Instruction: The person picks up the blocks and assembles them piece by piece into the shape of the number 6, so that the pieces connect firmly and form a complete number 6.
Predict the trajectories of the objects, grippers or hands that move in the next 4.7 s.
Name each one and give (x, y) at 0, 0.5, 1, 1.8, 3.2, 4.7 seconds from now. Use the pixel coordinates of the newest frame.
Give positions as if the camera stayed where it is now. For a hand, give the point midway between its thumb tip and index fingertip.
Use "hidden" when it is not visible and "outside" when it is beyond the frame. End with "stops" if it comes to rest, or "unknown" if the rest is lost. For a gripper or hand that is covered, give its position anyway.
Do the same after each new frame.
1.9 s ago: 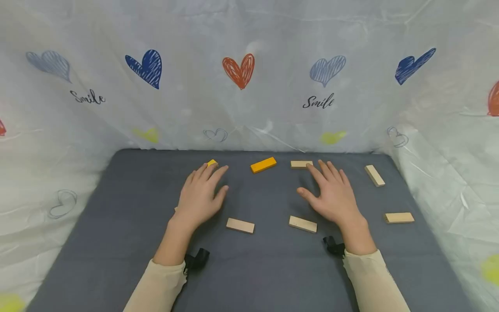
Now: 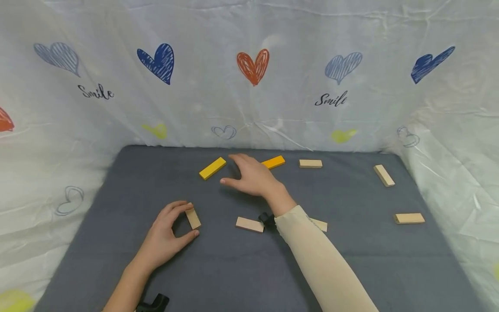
plain wooden block: (193, 217) (191, 215) (191, 215) (191, 215) (191, 217) (231, 201)
yellow block: (212, 168) (211, 169) (210, 168) (208, 170) (200, 175) (238, 173)
left hand: (194, 220) (190, 222) (191, 224) (191, 226) (193, 227) (229, 209)
right hand: (223, 168) (209, 167) (205, 165) (204, 167) (198, 170) (234, 166)

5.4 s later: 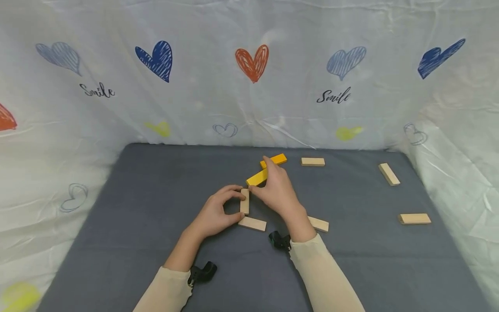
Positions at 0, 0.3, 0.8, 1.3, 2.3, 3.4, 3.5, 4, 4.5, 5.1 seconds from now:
right hand: (256, 171) (257, 172) (255, 174) (252, 174) (254, 173) (265, 160) stops

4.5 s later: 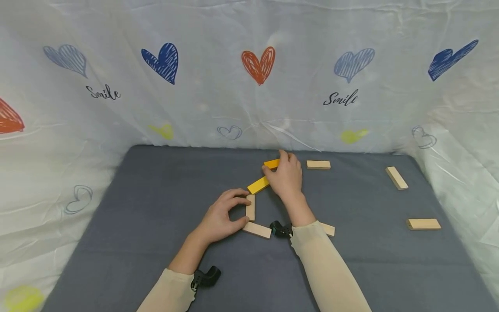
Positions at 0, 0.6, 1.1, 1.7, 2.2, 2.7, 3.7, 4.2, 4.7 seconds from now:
orange block: (274, 163) (275, 163) (278, 162) (284, 164) (284, 167) stops
right hand: (270, 159) (272, 159) (274, 157) (279, 160) (280, 164) (280, 165) (278, 166) (279, 164) (294, 157)

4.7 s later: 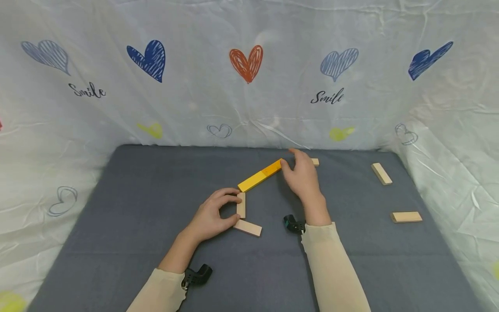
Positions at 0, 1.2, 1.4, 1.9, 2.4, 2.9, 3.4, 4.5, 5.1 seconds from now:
plain wooden block: (314, 162) (306, 162) (306, 161) (306, 162) (306, 162) (304, 163) (297, 168) (264, 187) (259, 191)
right hand: (283, 155) (303, 156) (303, 156) (304, 156) (305, 155) (300, 156) (293, 162) (259, 183) (254, 187)

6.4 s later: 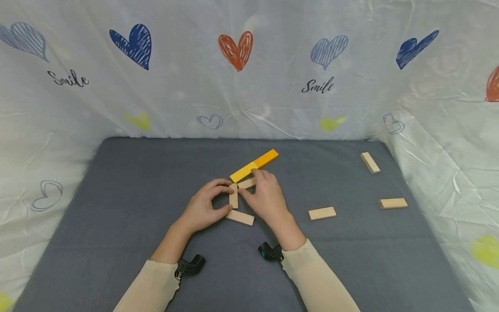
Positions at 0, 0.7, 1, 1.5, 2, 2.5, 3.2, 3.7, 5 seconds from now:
right hand: (244, 180) (244, 181) (244, 181) (255, 171) (271, 165) (288, 161) (322, 155) (342, 152) (373, 155)

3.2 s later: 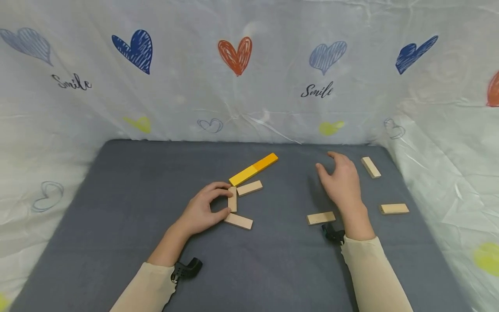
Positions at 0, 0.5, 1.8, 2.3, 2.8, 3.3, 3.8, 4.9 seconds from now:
plain wooden block: (371, 167) (371, 167) (371, 165) (369, 165) (369, 165) (368, 166) (363, 165) (345, 163)
right hand: (322, 159) (342, 156) (374, 159) (376, 163) (374, 163) (374, 164) (370, 163) (348, 160)

